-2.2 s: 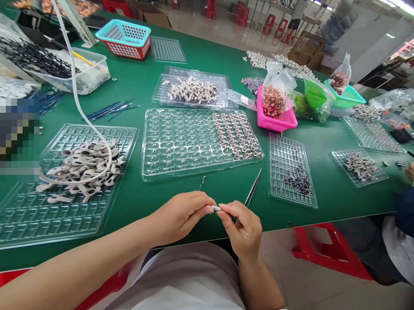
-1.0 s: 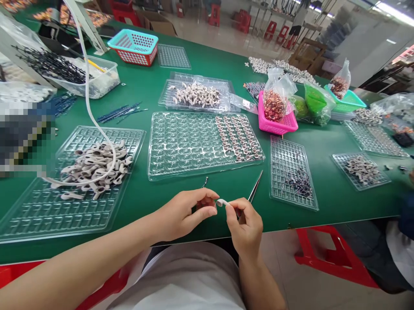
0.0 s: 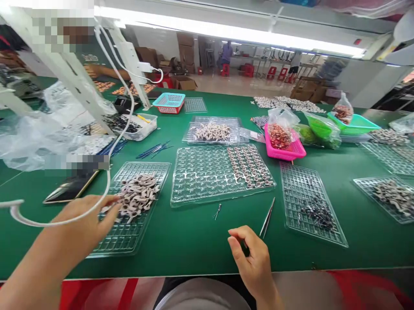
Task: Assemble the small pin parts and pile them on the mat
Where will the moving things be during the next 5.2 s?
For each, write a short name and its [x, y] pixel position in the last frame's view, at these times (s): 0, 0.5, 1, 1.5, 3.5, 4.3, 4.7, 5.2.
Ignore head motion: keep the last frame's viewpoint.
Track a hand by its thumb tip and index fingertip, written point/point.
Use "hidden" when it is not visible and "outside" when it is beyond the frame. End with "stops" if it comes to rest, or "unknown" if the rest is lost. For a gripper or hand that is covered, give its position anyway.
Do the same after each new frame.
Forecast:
bunch of dark pin parts: [320, 217] [320, 217] [320, 217] [320, 217] [331, 202] [227, 222] [232, 221] [236, 220]
left hand: [124, 205]/[126, 202] [234, 180]/[234, 180] [240, 176]/[235, 179] [239, 186]/[237, 180] unknown
right hand: [233, 240]/[229, 238] [237, 241]/[231, 240] [243, 250]/[239, 242] [327, 238]/[327, 198] [331, 210]/[325, 208] [235, 227]/[220, 216] [252, 226]/[248, 212] [251, 219]/[249, 223]

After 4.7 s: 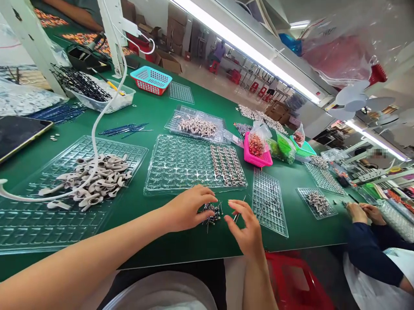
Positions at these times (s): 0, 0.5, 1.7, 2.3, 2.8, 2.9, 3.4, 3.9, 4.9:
small dark pin part: hidden hidden [217, 221] [223, 222] [229, 223] [226, 223] [225, 225] [223, 226] [225, 218]
white earbud shell: hidden hidden hidden hidden hidden hidden hidden [214, 178] [218, 214]
left hand: [212, 212]/[218, 203] [211, 216]/[210, 213] [223, 217]/[214, 223] [228, 218]/[218, 225] [231, 206]/[222, 211] [225, 187]/[220, 189] [217, 174]/[214, 173] [214, 178]/[212, 181] [224, 214]/[220, 216]
right hand: [228, 217]/[227, 206] [224, 213]/[223, 216] [221, 227]/[219, 225] [226, 227]/[224, 227] [236, 228]/[233, 229] [235, 228]/[231, 228] [232, 230]/[229, 231] [230, 231]/[227, 231] [231, 224]/[229, 223]

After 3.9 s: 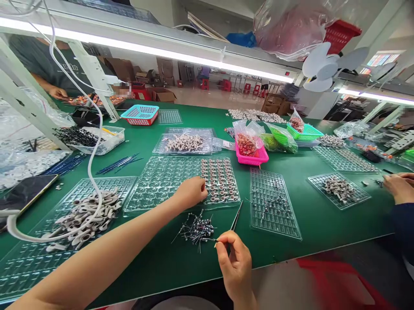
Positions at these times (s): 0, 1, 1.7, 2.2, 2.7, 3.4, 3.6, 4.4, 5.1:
small dark pin part: [212, 240] [214, 231] [214, 230] [211, 233] [209, 234] hidden hidden hidden hidden
white earbud shell: [204, 189] [201, 228] [201, 228] [201, 230] [204, 233] [205, 236] stops
left hand: [204, 189]/[203, 193] [204, 227]/[206, 230] [203, 232]/[204, 231] [201, 233]/[206, 229] [201, 234]/[207, 231] [202, 238]/[209, 233] stops
right hand: [221, 245]/[217, 246] [221, 237]/[219, 236] [221, 239]/[219, 237] [217, 240]/[215, 239] [214, 239]/[211, 241] [212, 243]/[211, 238] [213, 243]/[210, 240] [212, 246]/[209, 242] [216, 246]/[213, 239]

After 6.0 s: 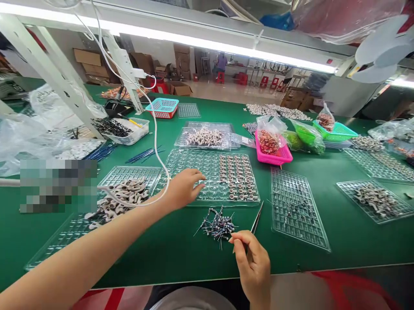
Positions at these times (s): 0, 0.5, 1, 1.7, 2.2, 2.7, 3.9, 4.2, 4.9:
white earbud shell: hidden [223, 176] hidden hidden hidden hidden [211, 230] [213, 225] [220, 229]
small dark pin part: hidden hidden hidden [229, 235] [224, 236] [223, 235] [231, 245] [228, 235] [230, 233]
left hand: [203, 185]/[204, 183] [224, 178]/[221, 181] [220, 213]/[221, 208] [208, 217]/[213, 225] [223, 232]/[217, 241] [224, 229]/[217, 239] [226, 240]/[221, 247] [223, 231]/[225, 235] [220, 232]/[228, 229]
right hand: [237, 243]/[232, 240] [248, 243]/[242, 239] [233, 233]/[230, 234] [234, 239]/[230, 238] [231, 246]/[228, 243] [229, 243]/[226, 239] [236, 244]/[235, 246] [239, 241]/[238, 242] [238, 239]/[237, 238]

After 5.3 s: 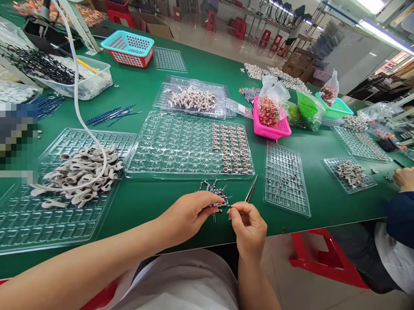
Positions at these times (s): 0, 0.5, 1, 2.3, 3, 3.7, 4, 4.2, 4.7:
white earbud shell: [216, 204] [217, 204] hidden [220, 209] stops
right hand: [233, 210]/[231, 210] [231, 213]/[229, 212] [229, 212]/[226, 213] [225, 213]/[223, 213] [229, 215]/[227, 213] stops

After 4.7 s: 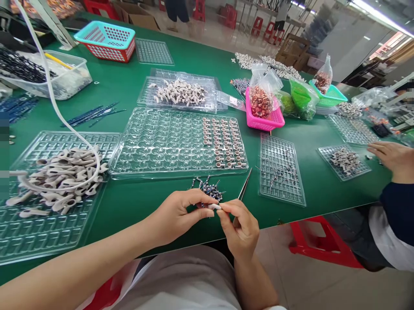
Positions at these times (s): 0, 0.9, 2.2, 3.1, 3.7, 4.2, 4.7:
left hand: [212, 209]/[219, 207] [215, 211]/[220, 207] [214, 210]/[221, 212] [212, 214]/[219, 207] [211, 213]/[218, 207] [214, 217]/[220, 211] [212, 219]/[221, 216]
right hand: [221, 213]/[219, 209] [221, 216]/[220, 212] [222, 216]/[221, 213] [221, 214]/[221, 211] [222, 217]/[220, 213] [224, 218]/[222, 215] [225, 220]/[224, 216]

